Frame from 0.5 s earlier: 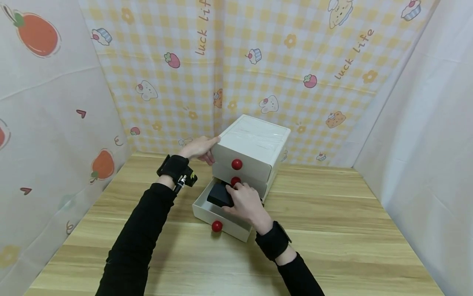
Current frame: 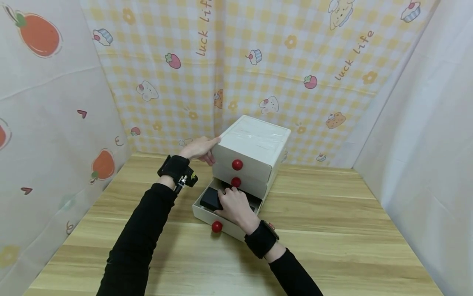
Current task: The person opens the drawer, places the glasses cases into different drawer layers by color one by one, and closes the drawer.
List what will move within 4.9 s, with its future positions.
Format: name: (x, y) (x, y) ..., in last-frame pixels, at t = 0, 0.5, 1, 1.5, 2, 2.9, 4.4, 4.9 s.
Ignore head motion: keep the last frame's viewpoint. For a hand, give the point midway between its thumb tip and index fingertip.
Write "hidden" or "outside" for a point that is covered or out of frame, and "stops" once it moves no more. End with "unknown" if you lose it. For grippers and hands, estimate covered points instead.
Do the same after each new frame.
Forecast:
cream drawer with red knob: (219, 223) (219, 223) (219, 223) (219, 223) (219, 223) (220, 222) (234, 195) (235, 195)
right hand: (215, 204) (218, 210) (219, 206) (209, 218) (210, 227) (212, 225) (228, 199) (229, 198)

